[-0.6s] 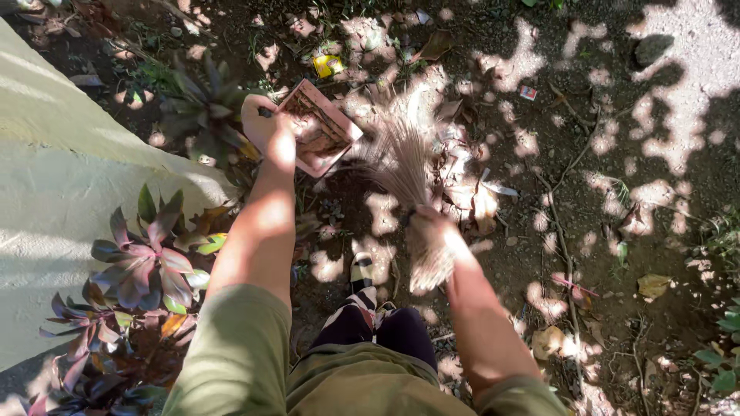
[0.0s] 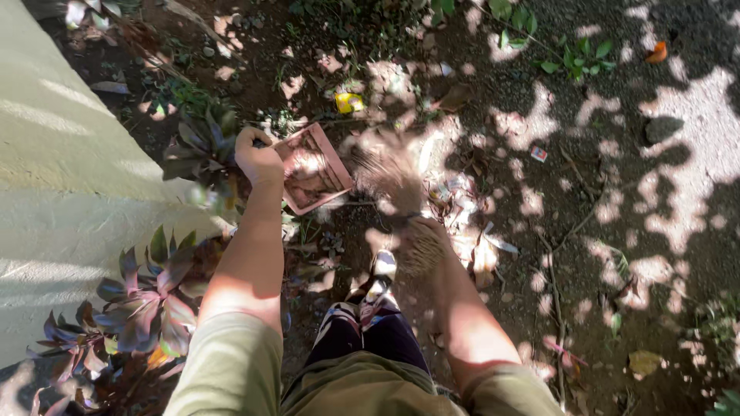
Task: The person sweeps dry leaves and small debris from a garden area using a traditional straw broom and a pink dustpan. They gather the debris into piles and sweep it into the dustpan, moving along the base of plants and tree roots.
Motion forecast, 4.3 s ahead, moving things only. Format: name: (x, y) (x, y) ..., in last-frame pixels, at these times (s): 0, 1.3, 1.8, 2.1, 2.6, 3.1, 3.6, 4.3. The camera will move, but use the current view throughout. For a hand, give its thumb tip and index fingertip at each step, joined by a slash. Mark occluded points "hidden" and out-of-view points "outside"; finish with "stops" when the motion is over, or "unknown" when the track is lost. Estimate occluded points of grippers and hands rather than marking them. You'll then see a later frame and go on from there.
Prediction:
straw broom: (407, 202) (342, 120) (314, 97) (355, 71) (321, 60) (400, 92) (456, 148) (457, 291)
pink dustpan: (310, 169) (307, 156) (301, 137) (311, 135) (310, 140) (319, 132) (348, 153) (360, 217)
yellow wrapper: (349, 103) (349, 103) (349, 103) (349, 103) (349, 103) (349, 103) (521, 95) (573, 141)
left hand: (265, 144)/(264, 141) (254, 132)/(252, 135) (270, 124)/(271, 132) (269, 128)/(271, 126) (290, 130)/(285, 126) (297, 122)/(289, 117) (332, 168)/(328, 165) (336, 222)/(338, 229)
right hand: (412, 215)/(402, 216) (351, 128)/(342, 133) (302, 122)/(297, 132) (357, 83)/(351, 94) (329, 82)/(321, 94) (397, 117)/(385, 127) (450, 205)/(454, 200) (487, 334)/(485, 317)

